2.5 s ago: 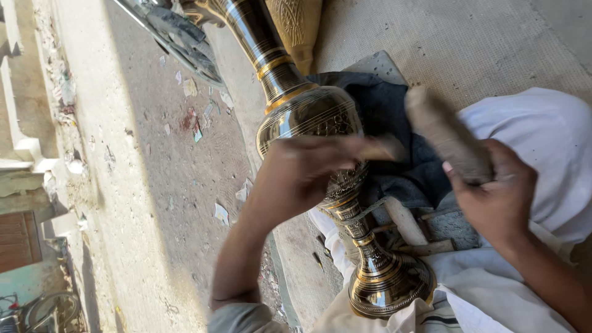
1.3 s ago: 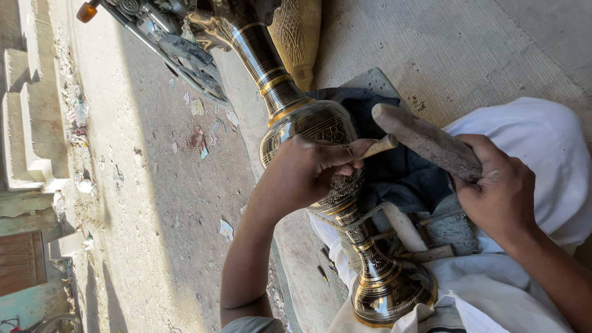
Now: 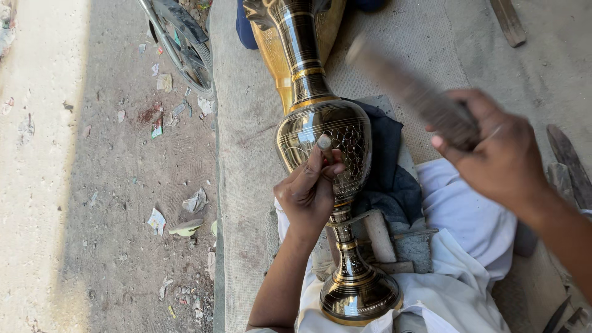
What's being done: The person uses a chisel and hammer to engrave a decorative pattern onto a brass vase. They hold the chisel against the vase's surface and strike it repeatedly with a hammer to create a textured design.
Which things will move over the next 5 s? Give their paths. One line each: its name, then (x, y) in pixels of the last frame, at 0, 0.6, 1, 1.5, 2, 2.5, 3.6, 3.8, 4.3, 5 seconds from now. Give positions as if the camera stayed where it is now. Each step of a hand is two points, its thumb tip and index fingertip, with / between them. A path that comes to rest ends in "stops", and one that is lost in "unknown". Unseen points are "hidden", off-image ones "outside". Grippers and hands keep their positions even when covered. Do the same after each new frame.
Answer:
small metal chisel: (326, 150) (340, 170) (367, 164) (359, 163) (370, 164) (327, 168) (319, 169) (320, 170) (371, 162) (388, 192)
wooden hammer stick: (426, 100) (421, 133) (449, 154) (440, 161) (478, 129) (472, 69) (431, 158) (439, 133) (488, 146) (482, 228)
left hand: (325, 166)/(325, 144) (330, 173)/(336, 156) (339, 183)/(366, 152) (338, 183)/(359, 153) (333, 183)/(364, 151) (324, 179)/(327, 157) (329, 177)/(318, 160) (329, 174)/(316, 159) (339, 178)/(365, 156) (354, 189)/(376, 195)
right hand: (435, 145)/(437, 118) (476, 134)/(447, 104) (471, 159)/(474, 136) (467, 184)/(458, 151) (459, 155)/(466, 131) (454, 116)/(441, 87) (459, 175)/(446, 147) (452, 134)/(433, 112) (472, 164)/(483, 141) (446, 209)/(461, 208)

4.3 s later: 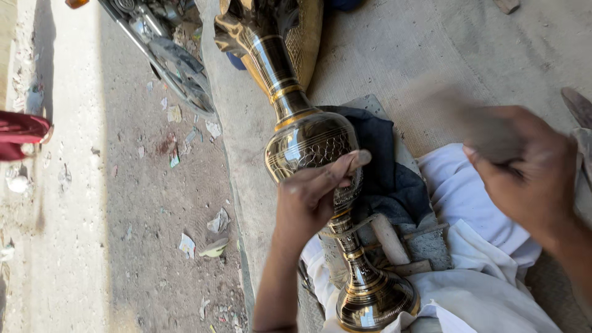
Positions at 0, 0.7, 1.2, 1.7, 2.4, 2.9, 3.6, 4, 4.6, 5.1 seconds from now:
small metal chisel: (357, 162) (381, 189) (285, 228) (327, 230) (329, 239) (292, 212) (291, 143) (312, 142) (311, 136) (333, 141)
wooden hammer stick: (472, 127) (489, 210) (441, 250) (409, 271) (414, 272) (440, 213) (366, 38) (389, 44) (403, 105) (426, 94)
black and gold engraved vase: (313, 159) (313, 159) (313, 159) (313, 159) (305, 175) (293, 193) stops
left hand: (329, 182)/(348, 158) (346, 190)/(369, 193) (301, 238)/(287, 219) (340, 239)/(329, 219) (343, 254)/(336, 230) (306, 224)/(290, 201) (305, 161)/(280, 129) (311, 164)/(310, 132) (313, 159)/(310, 126) (321, 162)/(335, 136)
right hand: (460, 148)/(466, 123) (448, 196)/(463, 192) (436, 286)/(449, 255) (437, 298)/(428, 260) (440, 303)/(428, 263) (448, 259)/(450, 241) (394, 110)/(380, 70) (402, 118)/(396, 92) (441, 127)/(421, 103) (422, 140)/(425, 107)

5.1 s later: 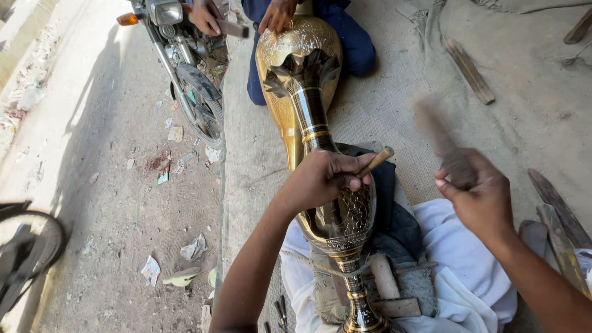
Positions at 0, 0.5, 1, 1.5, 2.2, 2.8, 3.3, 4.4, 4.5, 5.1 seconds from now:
small metal chisel: (373, 165) (349, 156) (319, 161) (322, 156) (357, 145) (360, 145) (335, 151) (315, 158) (315, 159) (345, 143)
wooden hammer stick: (444, 146) (429, 93) (428, 117) (400, 96) (433, 156) (428, 126) (410, 58) (370, 48) (376, 42) (424, 106)
left hand: (358, 182)/(376, 161) (341, 175)/(351, 149) (332, 175)/(318, 152) (335, 169)/(315, 145) (355, 164)/(359, 141) (353, 164)/(360, 141) (336, 170)/(334, 144) (332, 171)/(312, 151) (332, 171)/(313, 152) (345, 163)/(345, 141)
right hand: (437, 183)/(442, 156) (441, 140)/(430, 111) (465, 123)/(438, 106) (423, 107)/(396, 88) (464, 174)/(445, 148) (454, 153)/(445, 126) (452, 113)/(435, 84) (413, 89)/(394, 57) (403, 97)/(386, 74) (474, 125)/(462, 109)

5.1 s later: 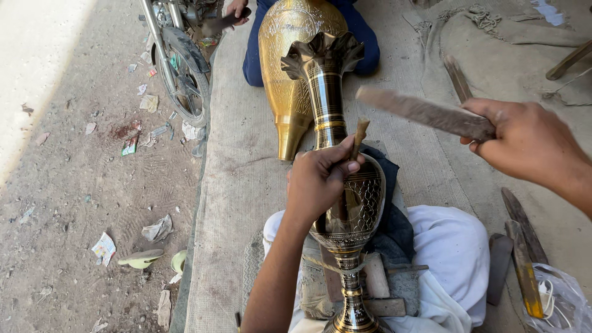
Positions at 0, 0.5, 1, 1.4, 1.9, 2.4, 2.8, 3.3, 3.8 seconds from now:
small metal chisel: (358, 141) (361, 143) (327, 158) (327, 161) (322, 175) (329, 176) (331, 180) (360, 180) (392, 198)
wooden hammer stick: (435, 116) (429, 122) (395, 90) (403, 105) (469, 200) (434, 145) (388, 112) (432, 145) (530, 205)
left hand: (356, 162)/(359, 139) (353, 163)/(360, 141) (333, 173)/(328, 151) (335, 177)/(325, 157) (338, 191)/(319, 160) (337, 190)/(326, 167) (336, 194)/(325, 172) (349, 197)/(355, 167) (366, 210)/(393, 193)
right hand: (481, 142)/(471, 125) (455, 142)/(450, 121) (456, 99)/(437, 84) (459, 143)/(441, 118) (437, 220)/(451, 204) (457, 154)/(432, 131) (448, 132)/(416, 108) (472, 159)/(458, 133) (453, 226)/(464, 217)

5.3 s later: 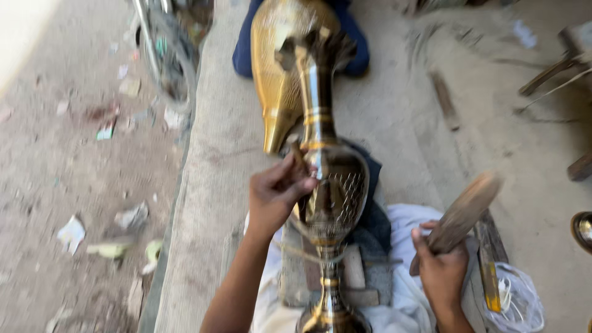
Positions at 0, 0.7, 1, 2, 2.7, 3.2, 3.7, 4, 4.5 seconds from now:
small metal chisel: (302, 164) (355, 169) (357, 170) (314, 186) (307, 165) (308, 169) (313, 165) (328, 161) (367, 166)
wooden hammer stick: (458, 220) (410, 165) (463, 129) (397, 140) (417, 103) (363, 79) (355, 86) (410, 124) (442, 149)
left hand: (312, 184)/(305, 154) (337, 188)/(358, 158) (331, 187)/(359, 159) (318, 191)/(311, 170) (321, 178)/(305, 152) (323, 179)/(300, 157) (323, 175)/(313, 154) (324, 178)/(327, 150) (343, 183)/(368, 157)
right hand: (414, 233)/(423, 230) (416, 201)/(425, 174) (427, 182)/(436, 154) (434, 145)/(408, 128) (472, 128)/(458, 101) (400, 116)/(392, 100) (428, 120)/(402, 107) (448, 134)/(426, 114) (432, 182)/(439, 160)

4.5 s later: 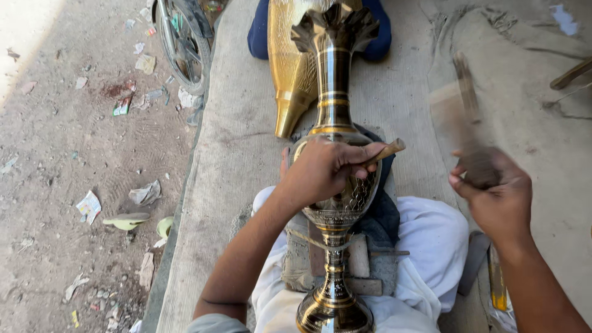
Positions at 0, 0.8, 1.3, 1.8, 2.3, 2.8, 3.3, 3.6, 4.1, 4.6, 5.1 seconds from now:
small metal chisel: (383, 154) (381, 160) (390, 157) (383, 153) (348, 142) (321, 153) (326, 157) (328, 158) (368, 150) (345, 131) (250, 159)
wooden hammer stick: (465, 139) (437, 159) (447, 154) (508, 146) (419, 115) (396, 69) (409, 100) (423, 34) (447, 115) (486, 158) (416, 234)
left hand: (356, 170)/(385, 144) (354, 173)/(382, 148) (367, 174)/(401, 150) (360, 166)/(388, 148) (337, 163)/(348, 135) (330, 164)/(321, 143) (329, 167)/(325, 144) (330, 174)/(327, 153) (353, 166)/(374, 134) (341, 160)/(350, 124) (263, 171)/(254, 147)
right hand: (451, 175)/(461, 151) (446, 185)/(454, 172) (421, 199)/(431, 173) (451, 188)/(467, 163) (453, 141)/(450, 106) (446, 100)/(425, 81) (453, 102)/(426, 76) (452, 99)/(439, 63) (461, 150)/(465, 126) (446, 196)/(467, 166) (387, 242)/(398, 234)

